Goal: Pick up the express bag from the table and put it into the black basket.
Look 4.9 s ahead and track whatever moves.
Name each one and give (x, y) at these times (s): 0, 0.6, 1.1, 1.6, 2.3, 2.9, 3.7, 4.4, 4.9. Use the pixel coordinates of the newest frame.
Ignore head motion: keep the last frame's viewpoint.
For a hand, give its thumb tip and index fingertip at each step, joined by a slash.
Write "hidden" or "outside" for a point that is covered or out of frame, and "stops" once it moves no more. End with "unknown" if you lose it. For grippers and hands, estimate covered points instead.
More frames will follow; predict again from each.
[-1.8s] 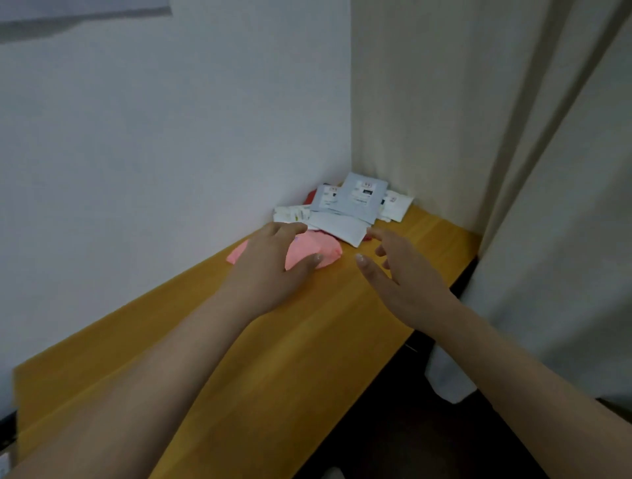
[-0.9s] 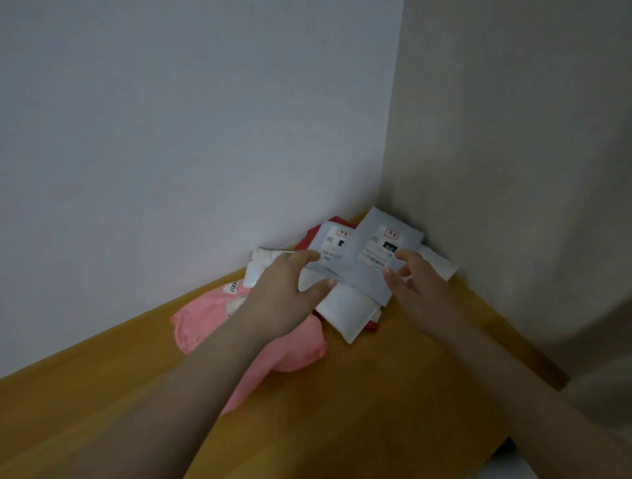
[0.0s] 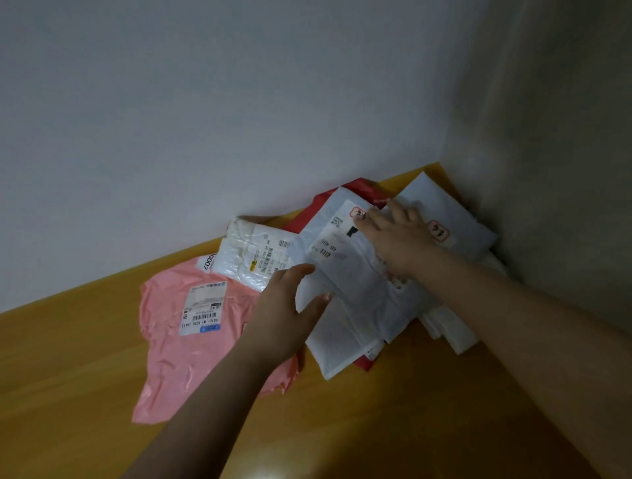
large gray express bag: (417, 255) (387, 297) (240, 387) outside outside outside outside outside outside
left hand: (329, 291)/(316, 257) (293, 339)/(278, 293) outside/(74, 455) outside outside outside outside outside outside
right hand: (384, 265)/(359, 209) (378, 262)/(370, 247) (206, 384)/(220, 384) outside outside outside outside outside outside

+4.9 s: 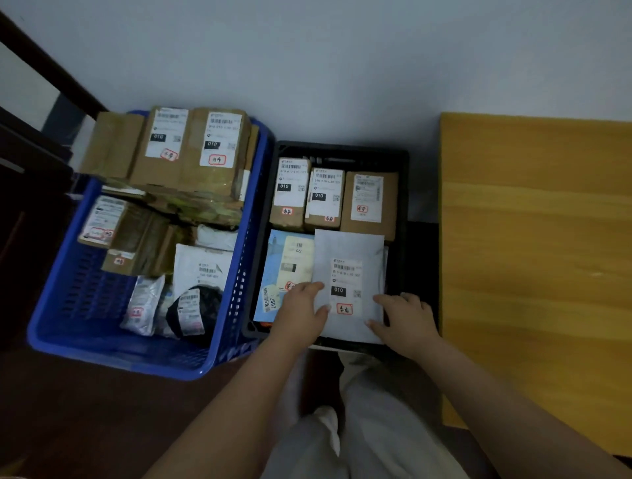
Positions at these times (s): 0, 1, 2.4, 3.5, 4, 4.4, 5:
left hand: (327, 303)/(320, 280) outside outside outside outside outside outside
right hand: (366, 315)/(375, 289) outside outside outside outside outside outside

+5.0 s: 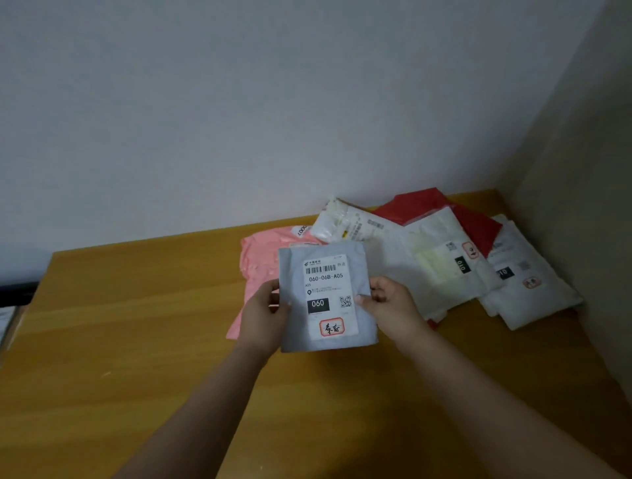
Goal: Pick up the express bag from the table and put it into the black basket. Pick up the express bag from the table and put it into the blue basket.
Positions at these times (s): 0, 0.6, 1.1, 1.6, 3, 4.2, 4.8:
small gray express bag: (326, 295) (14, 441) outside outside outside stops
left hand: (287, 300)/(288, 283) outside outside outside outside outside (145, 435)/(180, 385)
right hand: (357, 297)/(357, 292) (40, 444)/(30, 439) outside outside outside outside outside/(234, 472)

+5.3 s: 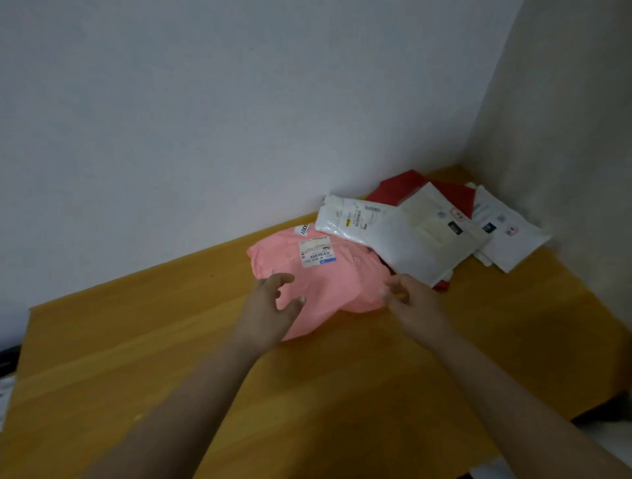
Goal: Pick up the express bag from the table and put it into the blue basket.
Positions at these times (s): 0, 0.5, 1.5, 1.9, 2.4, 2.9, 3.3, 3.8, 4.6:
pink express bag: (316, 277) (321, 274) (215, 291) outside outside outside outside outside outside
left hand: (304, 296)/(295, 273) (310, 277)/(276, 266) (183, 322)/(187, 328) outside outside outside outside outside outside
right hand: (381, 291)/(382, 282) (356, 267)/(378, 260) (234, 320)/(247, 291) outside/(83, 403) outside outside outside outside outside

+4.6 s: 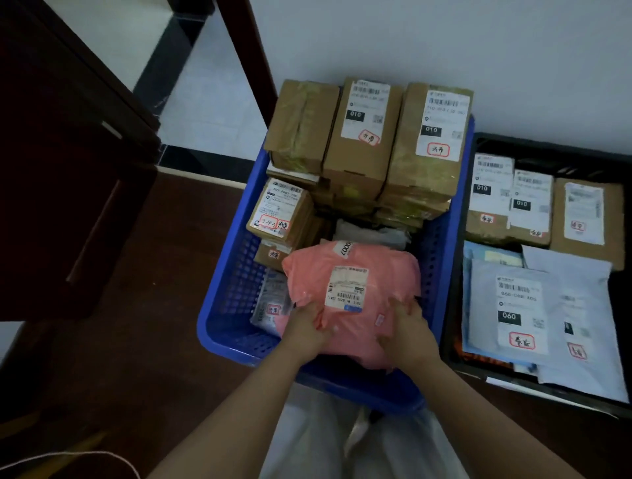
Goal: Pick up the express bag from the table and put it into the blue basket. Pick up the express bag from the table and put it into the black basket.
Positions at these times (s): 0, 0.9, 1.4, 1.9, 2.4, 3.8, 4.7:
left hand: (336, 329)/(333, 316) outside unknown
right hand: (378, 329)/(391, 297) outside unknown

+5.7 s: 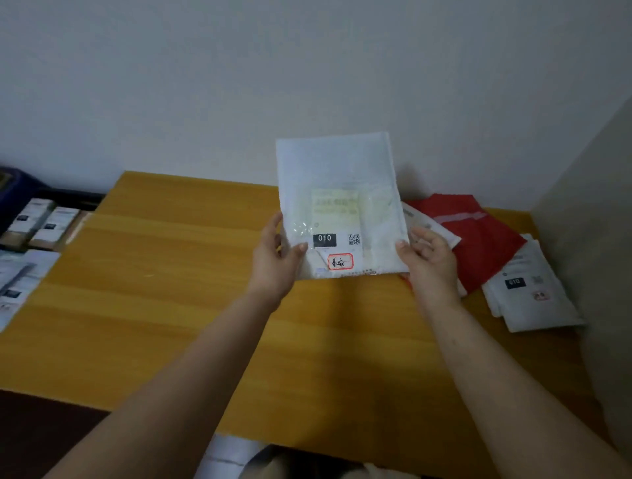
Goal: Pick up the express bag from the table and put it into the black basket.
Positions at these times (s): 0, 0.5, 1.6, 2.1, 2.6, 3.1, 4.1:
white padded express bag: (340, 207) (267, 239) outside outside outside outside outside
left hand: (303, 245)/(282, 215) (233, 271)/(221, 251) outside outside outside outside outside
right hand: (394, 242)/(409, 228) (316, 258)/(324, 239) (3, 333)/(33, 308) (15, 319)/(42, 305) outside/(25, 292) outside/(19, 293) outside/(21, 293)

